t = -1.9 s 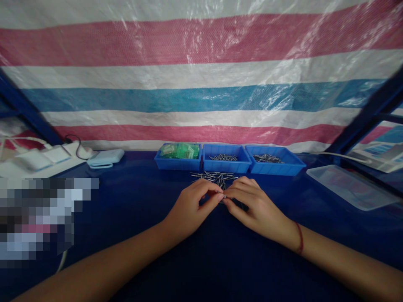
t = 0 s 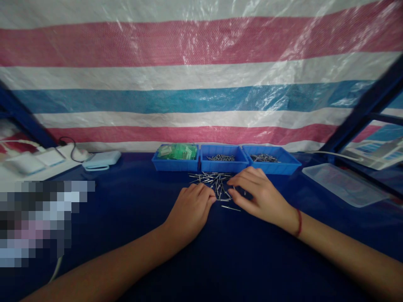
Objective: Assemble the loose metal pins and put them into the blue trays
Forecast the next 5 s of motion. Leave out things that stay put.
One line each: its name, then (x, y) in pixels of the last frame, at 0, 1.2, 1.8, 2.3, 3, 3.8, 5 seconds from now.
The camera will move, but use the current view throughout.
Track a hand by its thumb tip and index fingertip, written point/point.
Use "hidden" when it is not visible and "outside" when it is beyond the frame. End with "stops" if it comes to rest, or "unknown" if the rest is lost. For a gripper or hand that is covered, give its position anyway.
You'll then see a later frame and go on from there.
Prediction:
silver metal pin: (221, 200) (221, 195) (224, 192) (257, 156) hidden hidden hidden
silver metal pin: (231, 208) (231, 208) (231, 208) (231, 208) (227, 202) (221, 194) hidden
left hand: (214, 197)/(214, 201) (216, 196)/(217, 196) (214, 193)/(217, 193) (210, 193)/(217, 182) (215, 196)/(217, 199) (218, 198)/(222, 197) (202, 190)/(210, 188)
right hand: (231, 192)/(228, 189) (223, 201)/(221, 204) (227, 195)/(225, 198) (260, 156)/(258, 158) (234, 185)/(227, 183) (226, 197)/(223, 197) (264, 154)/(266, 152)

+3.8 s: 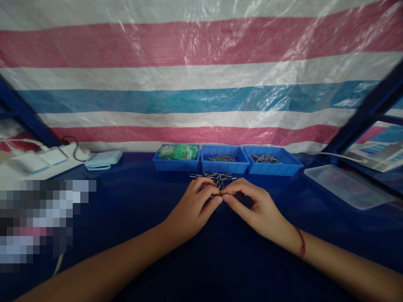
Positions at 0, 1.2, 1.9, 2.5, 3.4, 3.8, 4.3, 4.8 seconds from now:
silver metal pin: hidden (211, 198) (216, 200) (222, 196) (226, 192) (230, 192) hidden hidden
silver metal pin: hidden hidden hidden hidden hidden hidden (233, 198) (224, 198)
left hand: (219, 198)/(222, 198) (202, 190)/(210, 188) (210, 196)/(211, 199) (218, 197)/(219, 196) (217, 195)/(221, 193) (218, 195)/(222, 192) (227, 218)/(236, 208) (219, 200)/(221, 197)
right hand: (226, 197)/(223, 198) (266, 154)/(267, 152) (223, 207)/(220, 199) (225, 205)/(222, 208) (229, 198)/(221, 194) (231, 196)/(228, 195) (256, 158)/(256, 155) (237, 185)/(230, 185)

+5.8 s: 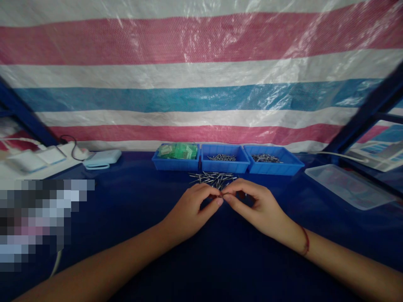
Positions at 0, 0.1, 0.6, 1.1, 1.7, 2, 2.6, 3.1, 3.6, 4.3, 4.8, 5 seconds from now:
silver metal pin: (222, 195) (222, 196) (214, 196) (258, 159) hidden hidden hidden hidden hidden hidden hidden hidden
silver metal pin: hidden hidden hidden hidden hidden hidden hidden (222, 194) (222, 194) (217, 191) (250, 152) hidden
left hand: (222, 200)/(222, 202) (220, 199)/(221, 200) (217, 198)/(217, 194) (211, 195)/(213, 186) (206, 192)/(214, 185) (206, 192)/(206, 186) (218, 199)/(221, 199) (221, 200)/(221, 201) (221, 200)/(222, 199) (217, 195)/(217, 192) (214, 192)/(216, 187) (211, 191)/(214, 186)
right hand: (227, 198)/(223, 197) (227, 198)/(222, 197) (225, 200)/(221, 204) (258, 163)/(256, 159) (227, 199)/(218, 192) (228, 197)/(219, 191) (222, 205)/(216, 197) (227, 196)/(226, 197) (227, 196)/(224, 197) (229, 193)/(227, 192) (258, 160)/(255, 162) (272, 151)/(274, 147)

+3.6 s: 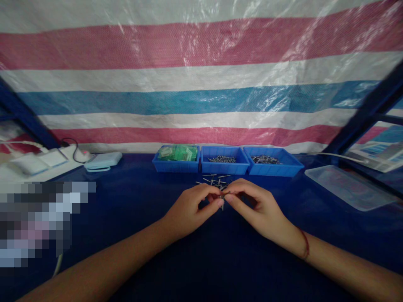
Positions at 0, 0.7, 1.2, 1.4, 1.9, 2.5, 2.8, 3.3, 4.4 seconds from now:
silver metal pin: (222, 195) (217, 193) (249, 154) hidden hidden hidden hidden hidden hidden
silver metal pin: hidden hidden hidden hidden hidden (221, 196) (220, 197) (221, 198) (229, 194)
left hand: (221, 202)/(223, 201) (217, 197)/(217, 194) (214, 193)/(216, 188) (211, 193)/(214, 188) (205, 198)/(205, 196) (217, 198)/(220, 198) (217, 198)/(220, 194) (217, 198)/(220, 198) (215, 195)/(220, 196)
right hand: (227, 198)/(224, 198) (229, 195)/(227, 194) (258, 162)/(255, 164) (272, 152)/(273, 148) (239, 192)/(231, 190) (226, 205)/(220, 202) (224, 207)/(219, 206) (224, 205)/(220, 207) (230, 200)/(228, 199)

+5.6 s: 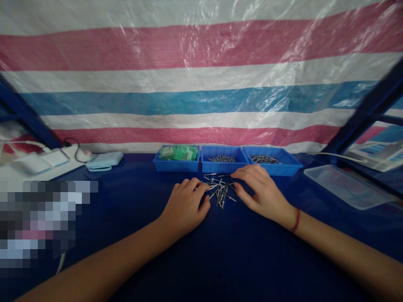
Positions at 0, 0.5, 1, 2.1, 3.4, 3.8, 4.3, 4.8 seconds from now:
left hand: (207, 196)/(209, 189) (208, 192)/(208, 195) (220, 201)/(219, 193) (217, 197)/(218, 196) (197, 193)/(195, 194) (210, 197)/(212, 196) (216, 202)/(220, 202) (217, 198)/(220, 196)
right hand: (238, 186)/(231, 179) (230, 197)/(224, 190) (224, 204)/(219, 203) (226, 203)/(223, 204) (246, 174)/(245, 166) (220, 207)/(217, 205) (222, 210)/(219, 211) (223, 208)/(218, 210)

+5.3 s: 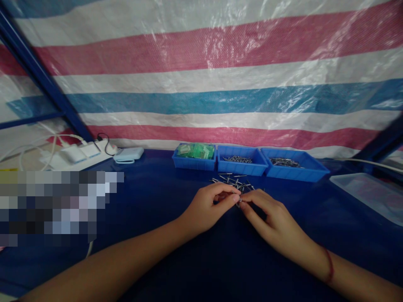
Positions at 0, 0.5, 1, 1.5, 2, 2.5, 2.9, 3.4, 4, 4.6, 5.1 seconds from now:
silver metal pin: (240, 199) (240, 200) (240, 198) (246, 196) (300, 151) hidden hidden hidden hidden hidden hidden
silver metal pin: hidden hidden hidden hidden hidden (228, 193) (241, 192) (244, 199) (244, 203) stops
left hand: (238, 197)/(242, 195) (237, 197)/(242, 196) (237, 197)/(243, 195) (236, 197)/(240, 201) (233, 200)/(231, 192) (223, 193)/(224, 197) (232, 194)/(233, 197) (238, 200)/(240, 204) (244, 209)/(246, 211) (243, 209)/(245, 212) (245, 210)/(244, 214)
right hand: (244, 205)/(238, 208) (243, 205)/(240, 209) (243, 203)/(244, 209) (248, 201)/(246, 201) (300, 156)/(300, 158) (265, 179)/(263, 175) (248, 198)/(244, 191) (247, 203)/(243, 198) (248, 205)/(244, 204) (247, 205)/(242, 202) (247, 205)/(244, 205)

